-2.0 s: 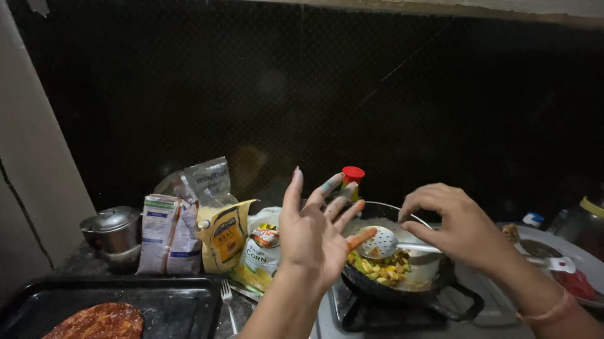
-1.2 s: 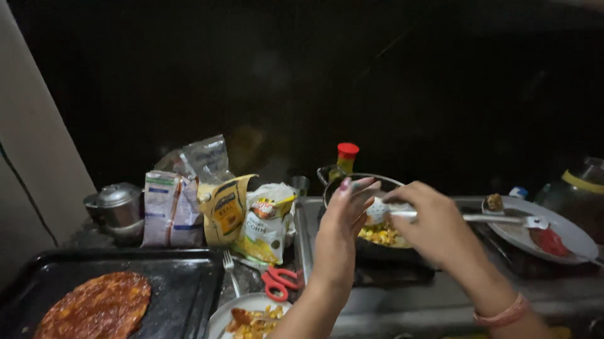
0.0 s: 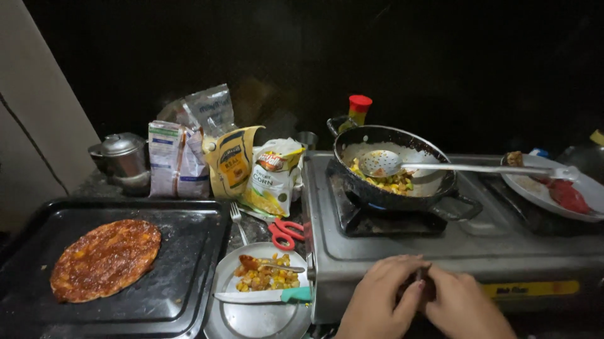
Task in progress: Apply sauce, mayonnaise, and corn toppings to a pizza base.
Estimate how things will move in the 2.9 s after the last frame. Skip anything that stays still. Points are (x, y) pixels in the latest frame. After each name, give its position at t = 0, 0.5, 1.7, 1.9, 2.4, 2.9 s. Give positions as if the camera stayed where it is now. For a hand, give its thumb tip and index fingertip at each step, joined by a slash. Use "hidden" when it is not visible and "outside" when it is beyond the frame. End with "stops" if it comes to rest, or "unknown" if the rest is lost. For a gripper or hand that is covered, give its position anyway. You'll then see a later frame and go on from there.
yellow mayonnaise pouch: (232, 164) (232, 164) (232, 164) (232, 164) (220, 183) (212, 134)
left hand: (418, 286)/(420, 265) (422, 298)/(426, 271) (327, 227)/(340, 190) (240, 174)/(242, 149) (195, 169)/(201, 161) (204, 175)/(185, 153)
right hand: (419, 288)/(417, 264) (426, 295)/(428, 275) (341, 222)/(349, 214) (286, 178)/(290, 169) (253, 171)/(234, 150) (231, 105)/(227, 105)

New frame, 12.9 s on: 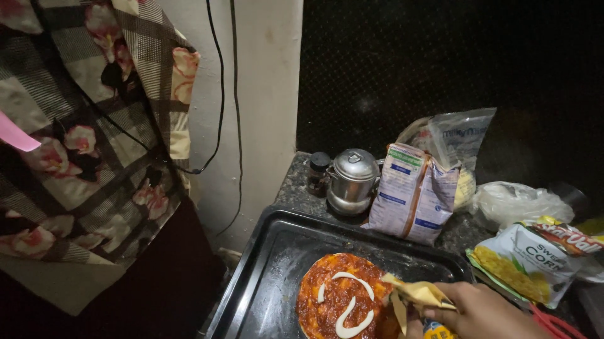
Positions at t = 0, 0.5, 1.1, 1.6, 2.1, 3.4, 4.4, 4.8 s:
yellow mayonnaise pouch: (422, 309) (418, 320) (511, 265) (518, 209) (485, 210) (475, 204) stops
small sauce-covered metal spoon: hidden hidden hidden hidden hidden outside (364, 330) (359, 295)
right hand: (424, 318)/(423, 303) (426, 333)/(423, 316) (543, 273)/(541, 263) (557, 208)/(544, 211) (486, 213)/(503, 195) outside (386, 332)/(383, 320) (372, 305)/(372, 295)

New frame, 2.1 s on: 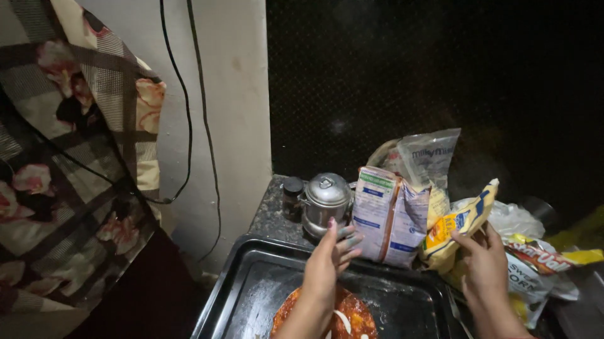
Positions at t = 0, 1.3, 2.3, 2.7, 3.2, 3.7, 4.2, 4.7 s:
small sauce-covered metal spoon: hidden outside outside (331, 334) outside (306, 338) outside outside
left hand: (330, 224)/(355, 228) (462, 325)/outside (236, 306)/(260, 299) (239, 316)/(251, 304) (243, 318)/(251, 305) (246, 316)/(255, 304) (247, 315)/(257, 303) (244, 321)/(259, 296)
right hand: (457, 233)/(473, 214) outside outside outside/(344, 333) outside (324, 335)/(326, 324) (314, 338)/(315, 330) outside/(313, 330)

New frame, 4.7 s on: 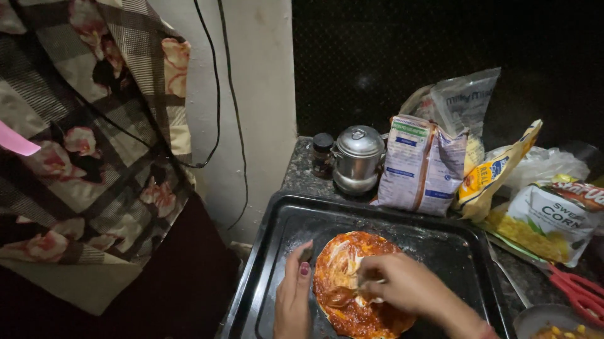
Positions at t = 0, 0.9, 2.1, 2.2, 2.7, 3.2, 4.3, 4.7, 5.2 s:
small sauce-covered metal spoon: (347, 295) (363, 270) (356, 245) (358, 266) (346, 287) (382, 281) (369, 247) (398, 253) (382, 283)
right hand: (367, 282)/(363, 274) (377, 294)/(372, 286) (370, 250)/(372, 245) (362, 262)/(361, 257) (365, 287)/(361, 276) (397, 284)/(393, 273) (384, 249)/(386, 246) (408, 256)/(411, 252) (401, 275)/(401, 270)

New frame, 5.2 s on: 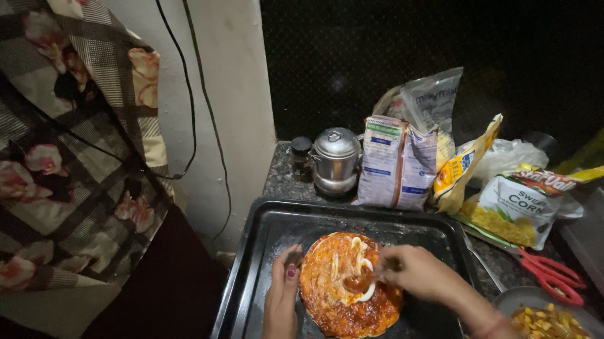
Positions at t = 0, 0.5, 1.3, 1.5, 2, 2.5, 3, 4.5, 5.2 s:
small sauce-covered metal spoon: (365, 280) (384, 289) (382, 310) (354, 302) (356, 302) (377, 313) (399, 287) (397, 275) (385, 261)
right hand: (383, 270)/(383, 266) (397, 289)/(397, 281) (400, 304)/(391, 286) (372, 302)/(367, 291) (382, 300)/(377, 290) (396, 307)/(390, 291) (409, 294)/(412, 287) (412, 273)/(415, 268) (401, 264)/(404, 260)

